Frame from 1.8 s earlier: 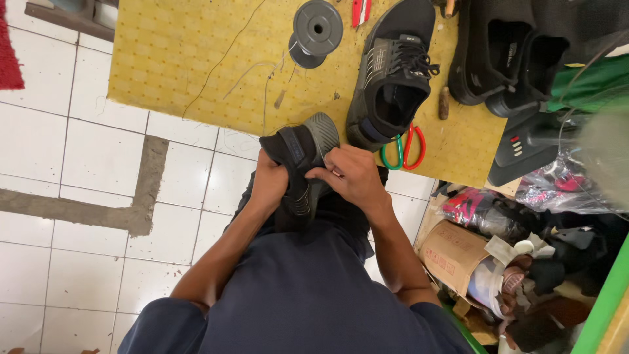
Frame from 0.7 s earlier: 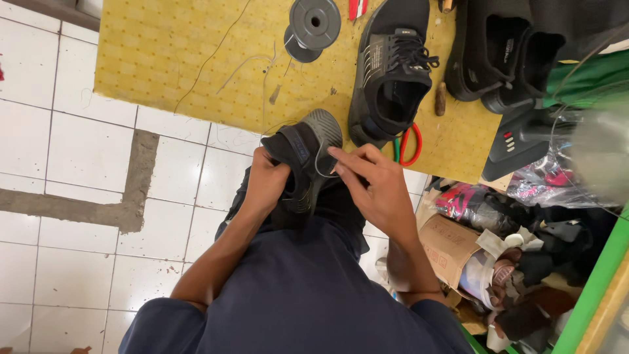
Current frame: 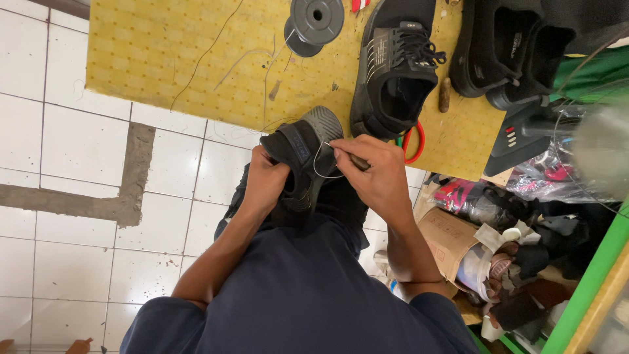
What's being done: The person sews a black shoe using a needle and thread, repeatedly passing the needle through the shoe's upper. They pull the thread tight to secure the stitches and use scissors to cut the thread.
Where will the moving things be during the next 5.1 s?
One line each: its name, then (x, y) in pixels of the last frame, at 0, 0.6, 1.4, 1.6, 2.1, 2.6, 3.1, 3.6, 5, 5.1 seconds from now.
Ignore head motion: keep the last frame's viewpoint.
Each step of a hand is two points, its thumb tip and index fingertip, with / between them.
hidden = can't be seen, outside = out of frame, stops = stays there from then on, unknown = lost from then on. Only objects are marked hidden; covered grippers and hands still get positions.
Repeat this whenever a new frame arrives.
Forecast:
black sneaker with grey sole: (304, 160) (304, 161) (301, 170) (303, 175) (311, 171) (313, 170) (315, 169) (313, 163) (320, 161) (322, 161)
wooden-handled sewing awl: (352, 157) (343, 148) hidden hidden hidden hidden hidden hidden hidden hidden
pale sewing thread: (316, 164) (323, 164) (332, 172) (283, 177) hidden hidden hidden (347, 170) (348, 155) (352, 160)
left hand: (296, 154)/(304, 149) (293, 159)/(309, 159) (293, 168)/(297, 169) (277, 180)/(279, 188) (299, 157)/(296, 176) (300, 155)/(304, 161) (299, 159)/(305, 164) (301, 153)/(300, 171) (305, 163)/(312, 167) (305, 160)/(311, 165)
right hand: (336, 149)/(328, 145) (333, 141)/(335, 147) (336, 149)/(339, 144) (338, 148)/(339, 145) (345, 148)/(341, 144) (353, 151)/(349, 149) (360, 154)/(338, 141) (362, 162)/(357, 171) (356, 159)/(362, 125) (358, 159)/(367, 125)

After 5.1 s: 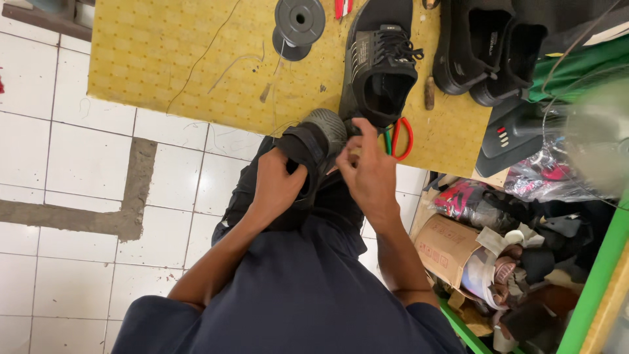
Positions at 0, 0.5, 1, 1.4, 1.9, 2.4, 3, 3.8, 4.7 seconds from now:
black sneaker with grey sole: (313, 157) (305, 160) (302, 160) (301, 161) (291, 163) (292, 161) (293, 160) stops
wooden-handled sewing awl: hidden hidden (355, 190) (354, 165) hidden hidden hidden (338, 163) (333, 155)
pale sewing thread: (340, 153) (366, 185) (334, 166) (342, 147) (208, 144) (259, 150) (320, 158) (319, 146) hidden
left hand: (295, 157)/(302, 161) (289, 151)/(288, 170) (288, 156)/(279, 176) (285, 153)/(279, 173) (209, 161)/(209, 183) (288, 153)/(298, 146) (284, 148)/(288, 165) (290, 146)/(295, 146) (287, 153)/(297, 149)
right hand: (346, 152)/(352, 118) (424, 198)/(438, 167) (334, 184)/(341, 206) (336, 155)/(324, 145) (309, 158)/(329, 160) (305, 163)/(323, 161) (306, 164)/(320, 157) (328, 156)/(318, 143) (327, 146)/(320, 145)

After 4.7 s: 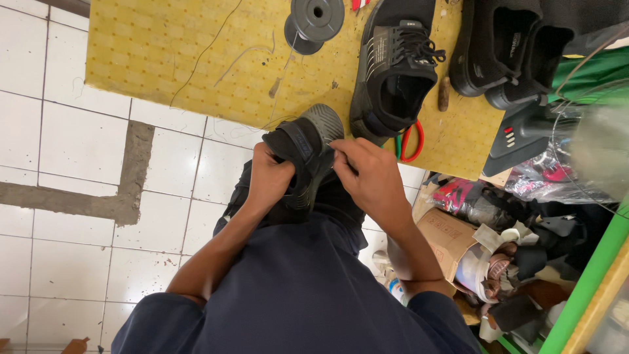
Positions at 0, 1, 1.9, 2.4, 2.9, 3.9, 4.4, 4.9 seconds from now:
black sneaker with grey sole: (304, 157) (304, 160) (310, 166) (314, 162) (317, 163) (313, 158) (317, 159) (319, 162)
left hand: (294, 152)/(304, 148) (298, 148)/(307, 157) (293, 165)/(297, 170) (303, 149)/(306, 167) (300, 154)/(298, 174) (303, 146)/(311, 149) (293, 159)/(305, 167) (296, 155)/(306, 170)
right hand: (340, 151)/(332, 149) (330, 142)/(333, 149) (351, 156)/(349, 155) (349, 152)/(347, 151) (353, 154)/(345, 147) (355, 153)/(347, 158) (363, 159)/(357, 169) (360, 177)/(367, 133)

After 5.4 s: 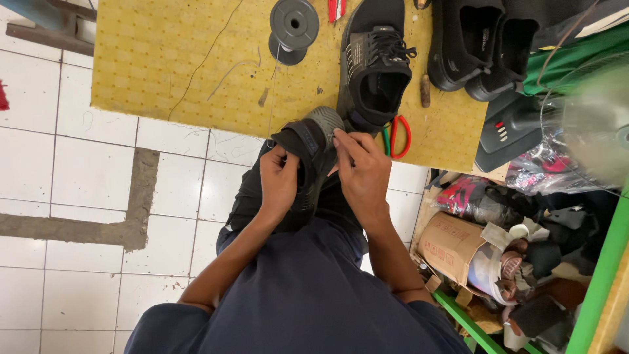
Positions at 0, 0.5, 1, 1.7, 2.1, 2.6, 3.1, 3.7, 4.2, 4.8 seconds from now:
black sneaker with grey sole: (308, 159) (300, 159) (305, 159) (298, 159) (289, 165) (298, 164) (301, 162) (300, 164) (302, 161) (301, 158)
pale sewing thread: (337, 151) (341, 158) (342, 143) (328, 146) (245, 167) (321, 151) (323, 151) (353, 134) stops
left hand: (290, 143)/(299, 167) (274, 143)/(282, 166) (282, 148)/(293, 170) (276, 151)/(284, 174) (221, 169)/(217, 197) (297, 153)/(307, 145) (287, 157)/(295, 170) (301, 145)/(302, 143) stops
right hand: (337, 140)/(335, 131) (371, 187)/(368, 206) (378, 165)/(378, 142) (307, 160)/(330, 124) (310, 162)/(323, 151) (315, 158)/(327, 153) (313, 158)/(331, 160) (411, 138)/(415, 114) (330, 156)/(325, 148) (329, 154)/(322, 148)

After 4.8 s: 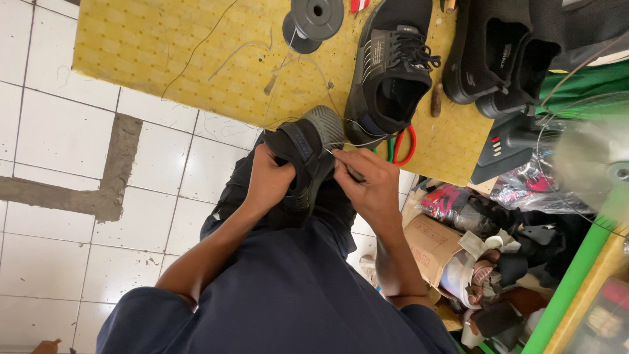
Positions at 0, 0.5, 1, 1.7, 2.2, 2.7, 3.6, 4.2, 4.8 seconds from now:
pale sewing thread: (359, 143) (362, 137) (371, 128) (366, 122) (367, 118) (365, 119) (364, 128) stops
left hand: (302, 146)/(309, 144) (293, 158)/(304, 168) (297, 159)/(309, 156) (298, 153)/(305, 162) (288, 160)/(287, 168) (306, 148)/(302, 163) (306, 154)/(302, 175) (299, 156)/(301, 173) (288, 148)/(302, 157)
right hand: (338, 160)/(332, 153) (339, 156)/(335, 155) (342, 155)/(342, 159) (332, 153)/(332, 155) (346, 157)/(353, 158) (344, 158)/(346, 154) (351, 156)/(349, 162) (362, 155)/(354, 165) (363, 155)/(352, 145)

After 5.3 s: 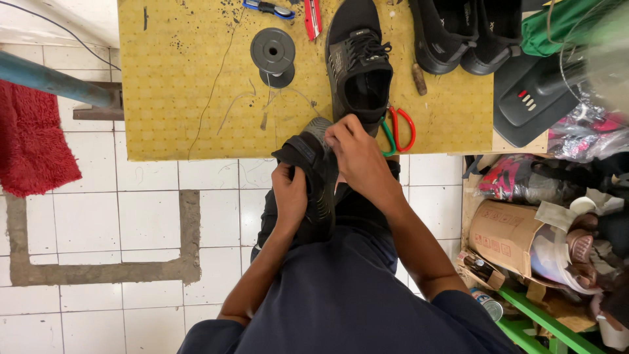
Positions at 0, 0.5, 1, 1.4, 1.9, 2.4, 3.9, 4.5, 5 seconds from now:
black sneaker with grey sole: (311, 174) (307, 175) (305, 175) (297, 175) (288, 178) (302, 174) (316, 169) (302, 143) (294, 144)
pale sewing thread: (367, 162) (382, 183) (325, 168) (318, 157) (243, 185) (323, 166) (271, 161) (267, 121) (254, 126)
left hand: (292, 159)/(307, 161) (283, 164)/(298, 169) (283, 164)/(299, 176) (283, 174)/(286, 195) (215, 187)/(223, 208) (301, 171)/(302, 157) (199, 161)/(209, 162) (194, 145)/(191, 142) (191, 122)/(195, 129)
right hand: (331, 137)/(327, 139) (427, 196)/(428, 196) (331, 191)/(341, 196) (305, 177)/(315, 147) (301, 179)/(316, 169) (310, 178)/(326, 172) (322, 190)/(357, 141) (318, 133)/(332, 111) (340, 146)/(347, 124)

